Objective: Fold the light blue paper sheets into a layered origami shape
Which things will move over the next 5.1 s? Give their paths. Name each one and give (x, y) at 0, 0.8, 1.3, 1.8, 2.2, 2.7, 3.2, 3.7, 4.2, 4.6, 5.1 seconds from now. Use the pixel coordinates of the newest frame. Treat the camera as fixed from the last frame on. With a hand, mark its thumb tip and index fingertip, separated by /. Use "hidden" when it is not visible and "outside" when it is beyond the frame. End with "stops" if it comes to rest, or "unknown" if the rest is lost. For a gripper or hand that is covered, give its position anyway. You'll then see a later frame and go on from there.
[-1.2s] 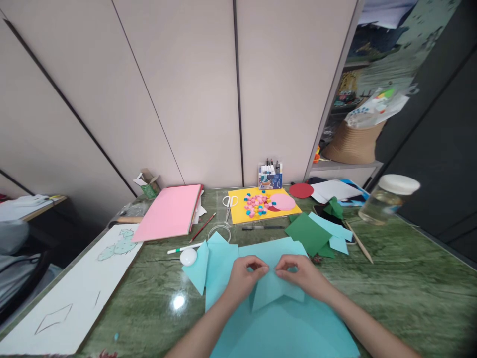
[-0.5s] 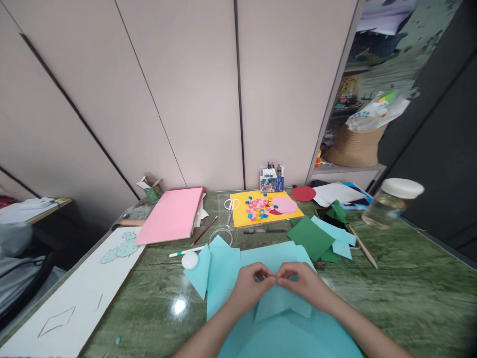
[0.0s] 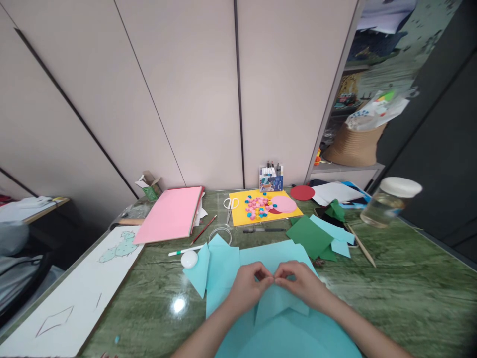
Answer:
small folded light blue paper: (279, 300) (274, 292) (274, 296) (272, 289) (273, 289) (273, 298) (274, 298) (275, 286) (275, 276) (276, 277) (279, 298)
left hand: (272, 280)/(273, 283) (271, 276)/(271, 279) (273, 275)/(272, 278) (271, 273)/(269, 275) (270, 272)/(269, 275) (273, 278)/(274, 280) (272, 278)/(274, 281) (267, 272)/(267, 274) (264, 263)/(260, 266) (263, 260)/(263, 256) (273, 281)/(275, 282)
right hand: (276, 281)/(275, 285) (277, 278)/(280, 285) (277, 274)/(279, 280) (280, 269)/(281, 271) (280, 269)/(280, 271) (276, 276)/(278, 281) (279, 275)/(280, 280) (283, 266)/(286, 272) (288, 259)/(292, 265) (287, 261)/(289, 267) (277, 278)/(279, 283)

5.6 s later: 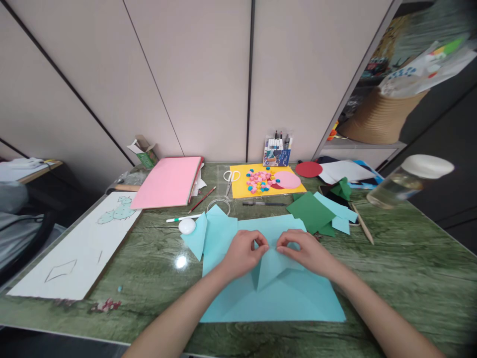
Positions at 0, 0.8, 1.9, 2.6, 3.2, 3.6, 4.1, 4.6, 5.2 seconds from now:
small folded light blue paper: (272, 263) (272, 263) (274, 254) (275, 253) (274, 247) (274, 245) stops
left hand: (268, 247)/(269, 251) (271, 248)/(270, 252) (265, 240)/(264, 243) (262, 237)/(259, 241) (261, 235)/(258, 238) stops
right hand: (277, 247)/(280, 253) (278, 249)/(280, 253) (285, 242)/(294, 248) (286, 240)/(292, 245) (288, 234)/(294, 240) (290, 229)/(298, 237) (293, 226)/(298, 234) (292, 225)/(290, 229) (294, 222)/(297, 229)

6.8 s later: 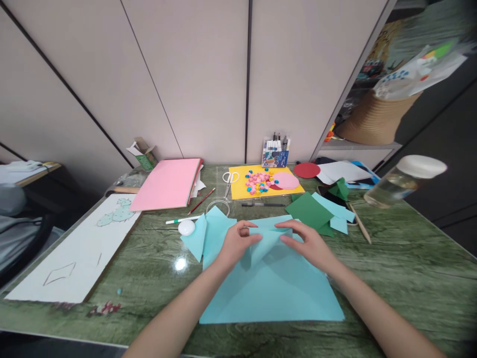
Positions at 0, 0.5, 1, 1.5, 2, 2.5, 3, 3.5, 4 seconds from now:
small folded light blue paper: (267, 244) (267, 251) (267, 255) (272, 274) (266, 258) (264, 258) (264, 280) (274, 270) (273, 273)
left hand: (265, 236)/(256, 230) (259, 228)/(259, 230) (258, 227)/(253, 233) (273, 250)/(270, 248) (261, 236)/(258, 240) (259, 233)/(255, 237) (267, 255)/(273, 257) (258, 243)/(259, 243) (264, 242)/(265, 242)
right hand: (280, 236)/(275, 227) (281, 236)/(282, 250) (278, 245)/(273, 232) (275, 247)/(275, 252) (283, 245)/(284, 249) (281, 236)/(279, 237) (278, 256)/(278, 260) (285, 243)/(289, 248) (285, 246)/(288, 252)

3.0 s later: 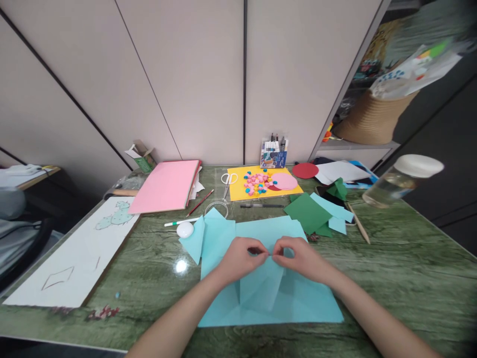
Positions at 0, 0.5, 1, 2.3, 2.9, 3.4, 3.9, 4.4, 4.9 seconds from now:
small folded light blue paper: (262, 281) (272, 272) (271, 275) (267, 269) (265, 287) (278, 258) (274, 278) (268, 269) (269, 268)
left hand: (265, 256)/(271, 258) (256, 244)/(257, 244) (262, 243)/(263, 244) (261, 246)/(263, 249) (265, 259)/(271, 263) (253, 232)/(252, 229) (269, 254)/(269, 258) (262, 244)/(262, 251) (263, 242)/(260, 247)
right hand: (276, 257)/(276, 262) (283, 244)/(287, 249) (283, 248)/(286, 253) (283, 240)/(282, 242) (273, 258)/(276, 263) (288, 239)/(292, 244) (278, 253)/(275, 255) (286, 248)/(286, 252) (282, 242)/(282, 245)

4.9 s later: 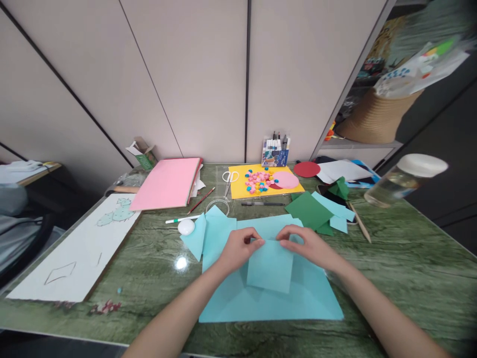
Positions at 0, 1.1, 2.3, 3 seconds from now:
small folded light blue paper: (271, 266) (282, 269) (269, 254) (270, 251)
left hand: (264, 240)/(261, 245) (260, 240)/(260, 233) (262, 249)/(262, 236) (264, 243)/(261, 230)
right hand: (283, 240)/(283, 243) (287, 243)/(292, 249) unknown

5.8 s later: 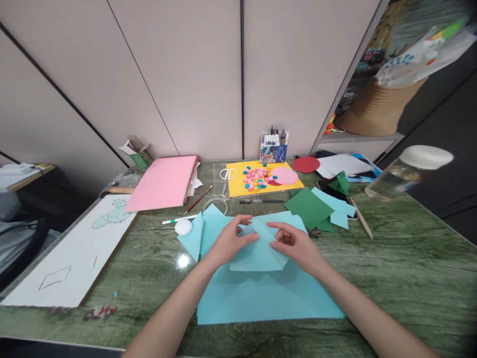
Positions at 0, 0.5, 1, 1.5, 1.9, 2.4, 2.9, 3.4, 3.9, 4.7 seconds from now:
small folded light blue paper: (260, 250) (261, 281) (260, 277) (261, 277) (263, 278) (266, 272) (268, 266) (269, 265) (269, 261) (277, 237)
left hand: (258, 235)/(254, 220) (269, 263)/(271, 236) (265, 250)/(267, 253) (267, 245)/(269, 253) (268, 245)/(269, 253) (267, 247)/(261, 252) (265, 242)/(252, 250) (264, 241)/(251, 250) (264, 240)/(251, 249) (256, 233)/(247, 216)
right hand: (270, 243)/(266, 226) (269, 249)/(263, 231) (268, 247)/(265, 245) (269, 245)/(270, 248) (270, 244)/(271, 248) (272, 237)/(276, 242) (276, 232)/(280, 239) (277, 231)/(281, 237) (279, 228)/(282, 236) (293, 217)/(296, 225)

